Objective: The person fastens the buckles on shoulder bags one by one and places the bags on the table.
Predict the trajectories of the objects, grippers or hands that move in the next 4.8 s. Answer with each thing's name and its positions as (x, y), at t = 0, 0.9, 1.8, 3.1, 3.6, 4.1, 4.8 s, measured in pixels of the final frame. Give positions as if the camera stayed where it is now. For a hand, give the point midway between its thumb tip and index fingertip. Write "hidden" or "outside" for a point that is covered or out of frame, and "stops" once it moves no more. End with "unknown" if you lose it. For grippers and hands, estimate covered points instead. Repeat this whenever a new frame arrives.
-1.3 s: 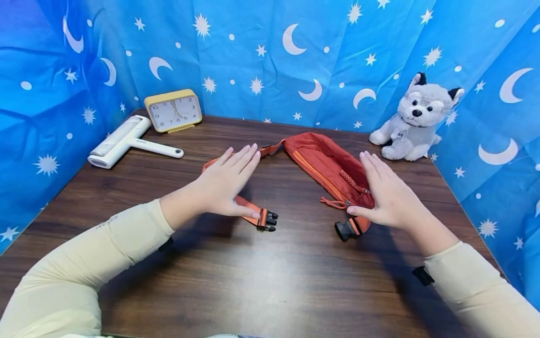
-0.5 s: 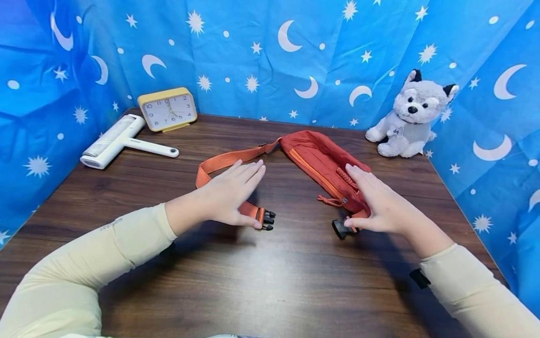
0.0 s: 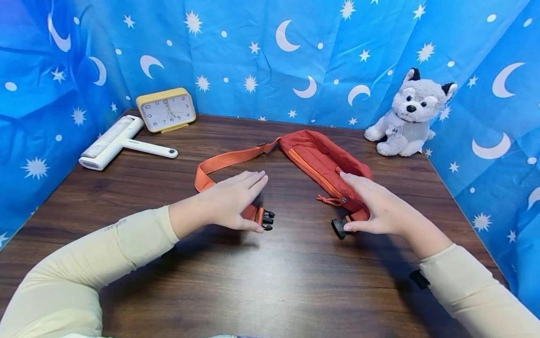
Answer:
left hand: (269, 203) (271, 212) (267, 217) (264, 220) (264, 220) (264, 219) (262, 216)
right hand: (346, 201) (348, 218) (351, 225) (352, 226) (353, 226) (353, 227) (352, 222)

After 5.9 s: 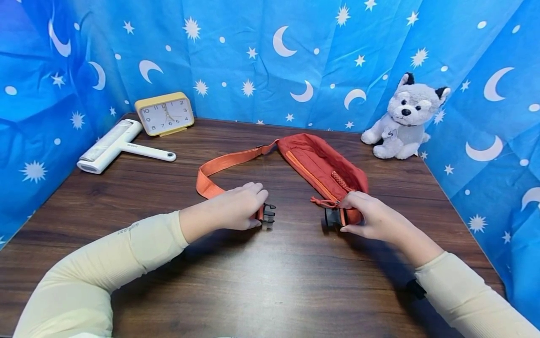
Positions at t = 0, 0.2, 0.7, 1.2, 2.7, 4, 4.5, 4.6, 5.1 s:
left hand: (263, 215) (264, 214) (266, 213) (271, 212) (277, 211) (279, 211) stops
right hand: (345, 220) (344, 219) (341, 217) (341, 216) (335, 218) (327, 217) stops

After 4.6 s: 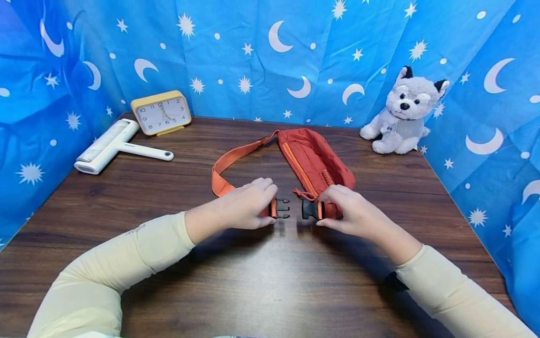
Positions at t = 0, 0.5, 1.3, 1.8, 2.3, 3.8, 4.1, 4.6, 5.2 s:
right hand: (323, 213) (322, 214) (318, 214) (316, 214) (314, 214) (312, 214) stops

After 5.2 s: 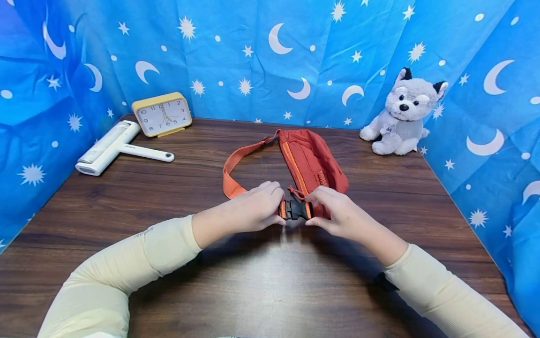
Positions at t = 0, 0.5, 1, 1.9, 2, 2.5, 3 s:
left hand: (286, 212) (286, 212) (287, 211) (287, 210) (286, 210) (281, 214) (277, 221)
right hand: (310, 213) (309, 213) (308, 213) (306, 211) (305, 212) (301, 216) (297, 222)

